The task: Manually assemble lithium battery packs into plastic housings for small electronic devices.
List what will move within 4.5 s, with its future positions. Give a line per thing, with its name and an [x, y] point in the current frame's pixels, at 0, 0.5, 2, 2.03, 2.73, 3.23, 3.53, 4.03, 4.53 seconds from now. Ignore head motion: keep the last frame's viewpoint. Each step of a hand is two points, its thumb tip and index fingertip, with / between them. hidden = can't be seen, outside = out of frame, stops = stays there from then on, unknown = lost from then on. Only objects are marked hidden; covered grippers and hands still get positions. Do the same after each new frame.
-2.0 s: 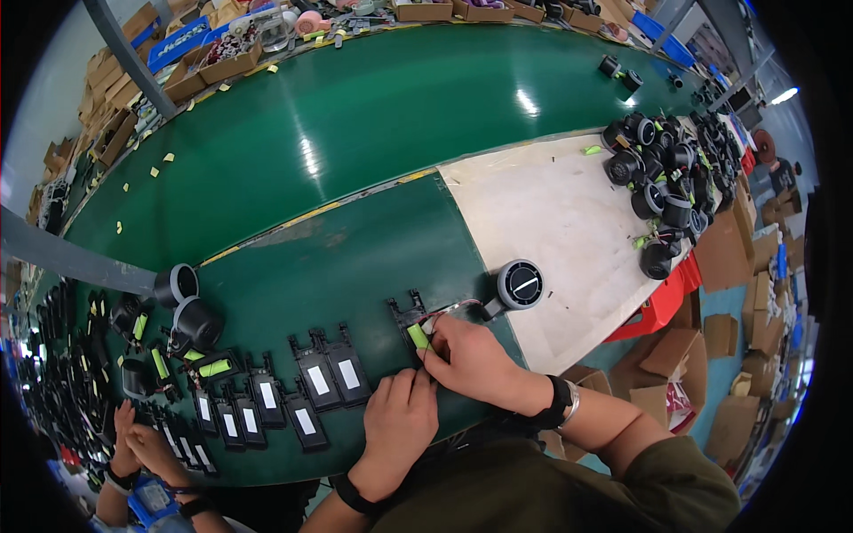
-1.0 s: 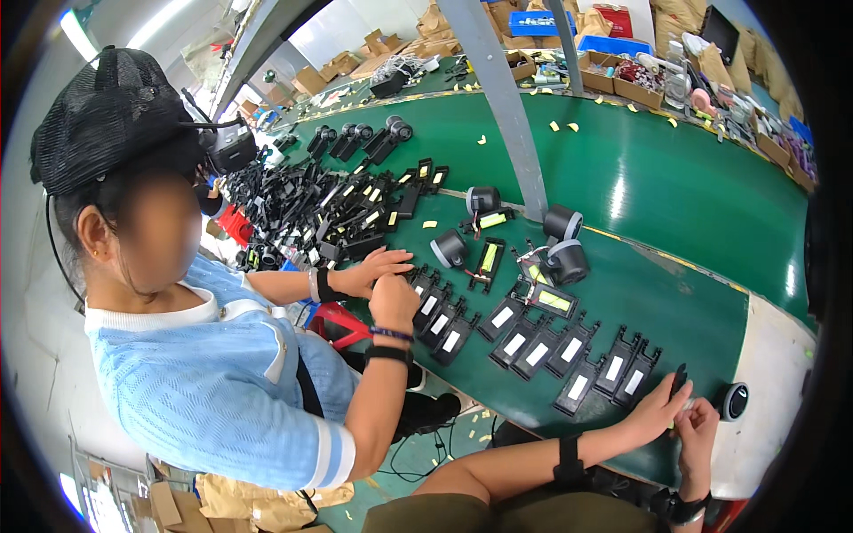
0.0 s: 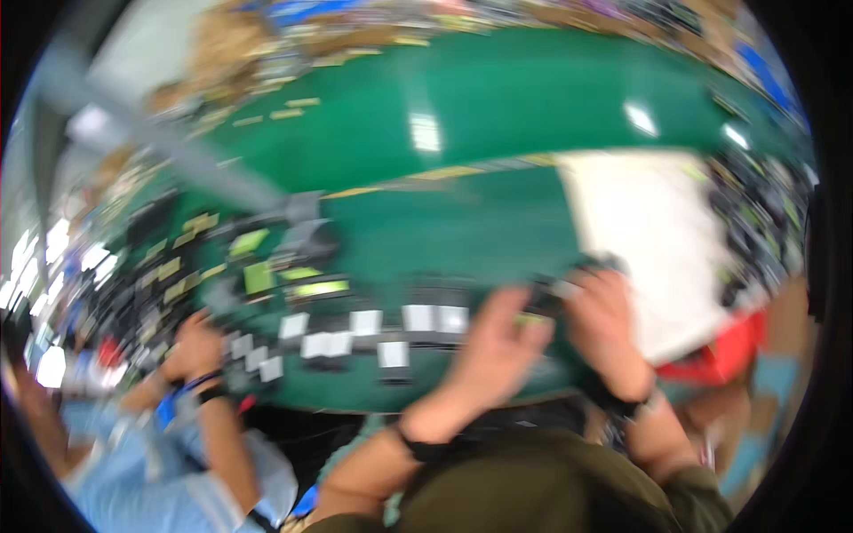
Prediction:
black fan head with grey rim: [602, 266] hidden hidden hidden hidden hidden hidden hidden [563, 336]
black housing with green battery: [536, 306] [565, 329] [570, 319] [570, 319] [567, 320] [568, 332] [559, 355] [534, 346] [507, 335]
left hand: [544, 324]/[530, 288] [543, 318]/[549, 295] [558, 345]/[561, 303] [559, 345]/[562, 303] [550, 348]/[553, 304] [550, 359]/[547, 316] [534, 366]/[539, 329] [488, 357]/[487, 302] [522, 345]/[520, 291]
right hand: [576, 311]/[569, 294] [577, 320]/[586, 310] [569, 325]/[581, 316] [569, 325]/[580, 317] [563, 325]/[571, 317] [562, 343]/[567, 333] [550, 342]/[557, 312] [527, 331]/[536, 297] [591, 315]/[587, 297]

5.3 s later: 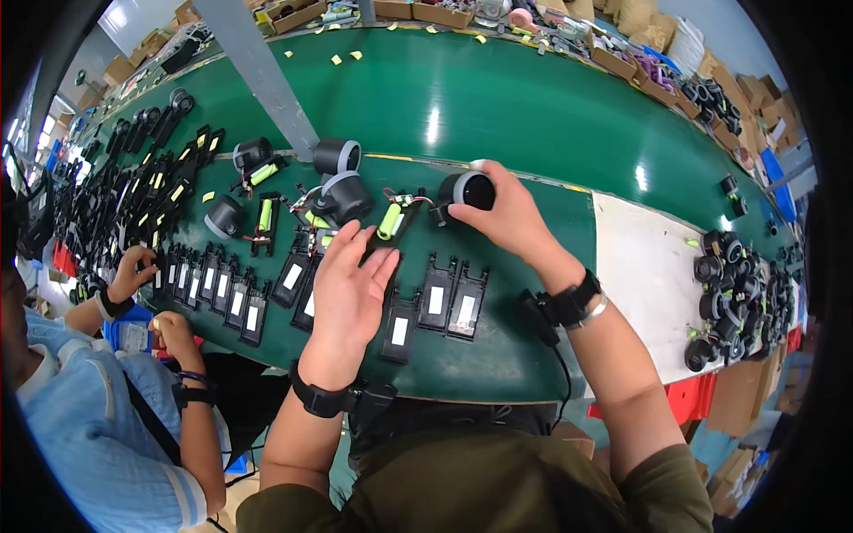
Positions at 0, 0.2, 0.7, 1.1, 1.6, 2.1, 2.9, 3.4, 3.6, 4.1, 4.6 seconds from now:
black fan head with grey rim: [467, 193] [386, 127] stops
black housing with green battery: [392, 221] [409, 177] stops
black housing with white pad: [467, 305] [467, 305] [467, 305] [467, 305] [467, 305] [467, 305] [465, 294] [483, 304] [482, 310] [515, 310] [516, 310]
black housing with white pad: [436, 297] [436, 297] [436, 297] [436, 297] [436, 297] [436, 297] [433, 294] [460, 303] stops
black housing with white pad: [399, 329] [399, 329] [399, 329] [399, 329] [399, 329] [399, 329] [396, 327] [435, 298] stops
black housing with white pad: [379, 289] [379, 289] [379, 289] [379, 289] [379, 289] [379, 289] [379, 289] [378, 286] [383, 297] [418, 298] [427, 305]
left hand: [361, 237]/[367, 222] [345, 281]/[339, 260] [354, 280]/[348, 259] [394, 257]/[395, 241] [492, 342]/[496, 331] [485, 362]/[489, 348] [412, 375]/[409, 357] [400, 333]/[399, 315] [399, 341]/[400, 327] [427, 345]/[431, 325] [420, 334]/[421, 314]
right hand: [462, 208]/[485, 164] [472, 229]/[482, 191] [451, 243]/[452, 218] [443, 239]/[440, 214] [501, 347]/[500, 317] [478, 368]/[471, 342] [444, 362]/[438, 330] [476, 371]/[471, 338] [486, 371]/[484, 344] [512, 364]/[522, 342] [543, 350]/[555, 330]

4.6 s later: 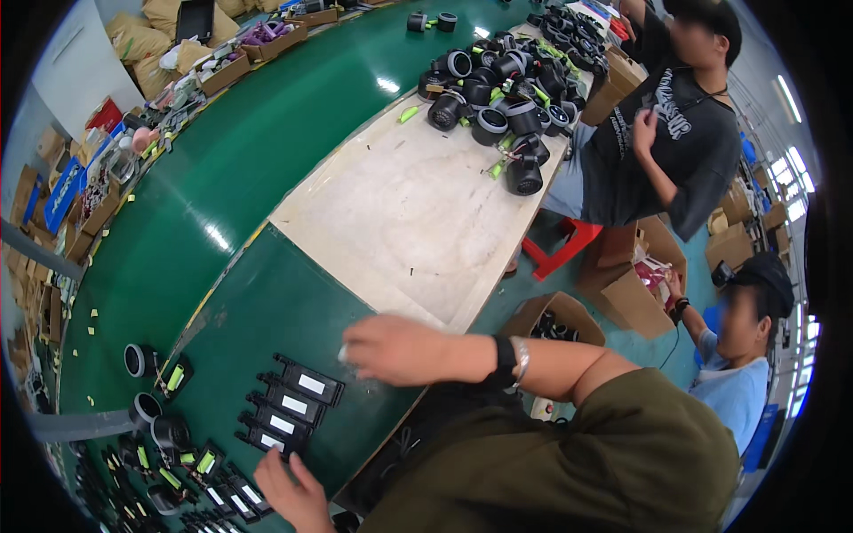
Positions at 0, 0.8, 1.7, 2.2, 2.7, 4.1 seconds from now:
black fan head with grey rim: hidden [396, 261] [407, 246] [412, 244] [399, 248] [341, 296]
green cylindrical battery: hidden [329, 308] [390, 345] [401, 356] [371, 368] [311, 384]
left hand: [288, 462]/[272, 452] [330, 439]/[319, 422] [377, 354]/[375, 342] [397, 367]/[386, 361] [358, 364]/[353, 352] [380, 414]/[351, 394]
right hand: [368, 374]/[355, 354] [408, 282]/[395, 233] [427, 365]/[428, 360] [420, 369]/[416, 362] [368, 364]/[365, 362] [314, 373]/[321, 359]

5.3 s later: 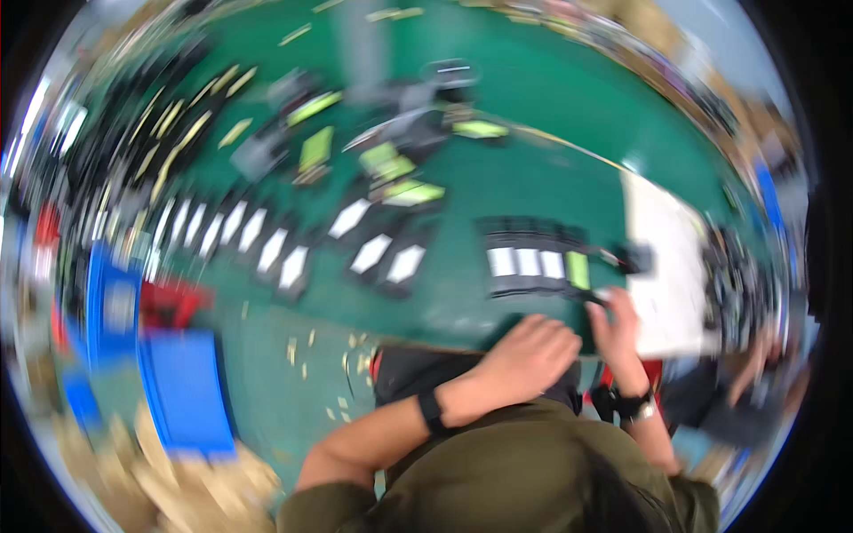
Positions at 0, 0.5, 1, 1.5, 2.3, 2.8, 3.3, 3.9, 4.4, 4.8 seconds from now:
left hand: [562, 363]/[570, 342] [551, 365]/[560, 349] [561, 360]/[566, 342] [537, 343]/[543, 323] [540, 334]/[550, 323] [546, 366]/[562, 351] [552, 367]/[557, 347] [373, 359]/[367, 351] [383, 386]/[378, 365] [377, 341]/[373, 334]
right hand: [591, 309]/[601, 298] [553, 316]/[560, 316] [554, 313]/[555, 309] [561, 314]/[557, 305] [569, 324]/[562, 315] [586, 342]/[582, 336] [676, 231]/[674, 215] [632, 166]/[624, 151] [636, 154]/[627, 138] [651, 165]/[642, 145]

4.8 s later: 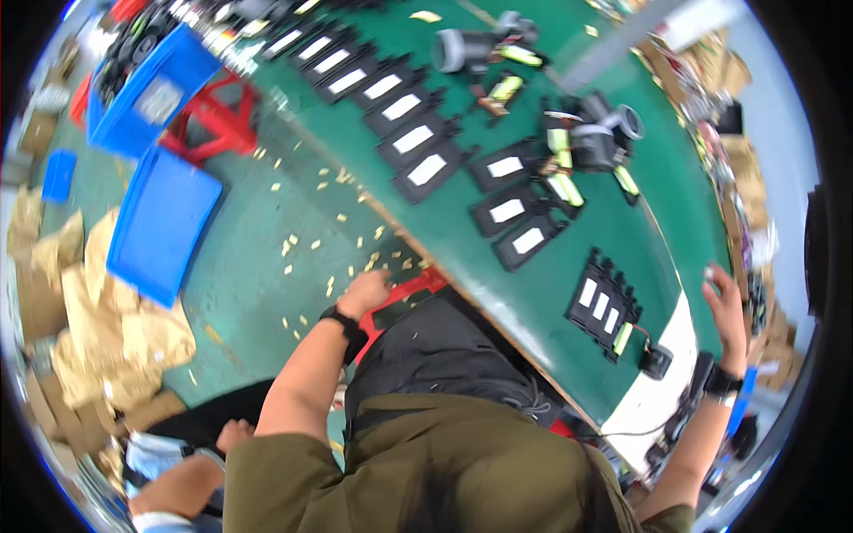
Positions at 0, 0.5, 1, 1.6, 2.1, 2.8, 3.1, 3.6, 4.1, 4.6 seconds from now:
black housing with white pad: [622, 338] [622, 338] [622, 338] [622, 338] [622, 329] [626, 338] [643, 354] [640, 342] [634, 347] [644, 353]
black fan head with grey rim: [656, 361] [656, 361] [656, 361] [656, 361] [656, 361] [658, 351] [647, 358] [644, 354] [635, 341] [637, 344]
green cylindrical battery: [622, 338] [622, 338] [622, 338] [622, 338] [621, 332] [621, 346] [626, 347] [633, 349] [628, 360] [631, 359]
left hand: [389, 288]/[387, 279] [370, 304]/[366, 288] [434, 354]/[423, 338] [547, 376]/[564, 359] [584, 360]/[592, 349] [625, 333]/[613, 336] [631, 363]/[627, 339] [646, 354]/[634, 340] [639, 338]/[628, 343] [640, 355]/[633, 355]
right hand: [703, 288]/[704, 270] [685, 194]/[697, 180] [676, 226]/[682, 214] [652, 390]/[659, 381] [600, 342]/[615, 343] [636, 373]/[645, 369] [620, 382]/[637, 371] [629, 366]/[644, 359] [648, 359]/[659, 358] [640, 364]/[649, 361]

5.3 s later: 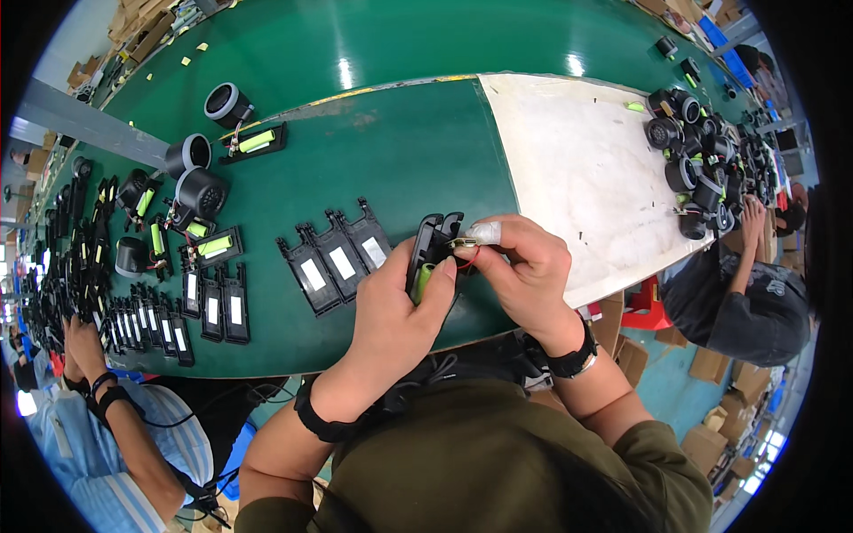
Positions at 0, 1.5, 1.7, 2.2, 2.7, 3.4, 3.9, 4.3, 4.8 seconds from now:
left hand: [446, 265]/[444, 260] [446, 290]/[441, 268] [440, 290]/[430, 257] [453, 298]/[448, 277] [440, 301]/[426, 272] [450, 289]/[451, 270] [449, 294]/[443, 266] [447, 302]/[431, 255] [444, 297]/[421, 246]
right hand: [464, 250]/[467, 238] [464, 273]/[462, 254] [462, 275]/[462, 257] [465, 280]/[468, 264] [459, 283]/[466, 271] [462, 264]/[469, 259] [464, 270]/[462, 256] [466, 281]/[462, 263] [462, 272]/[465, 265]

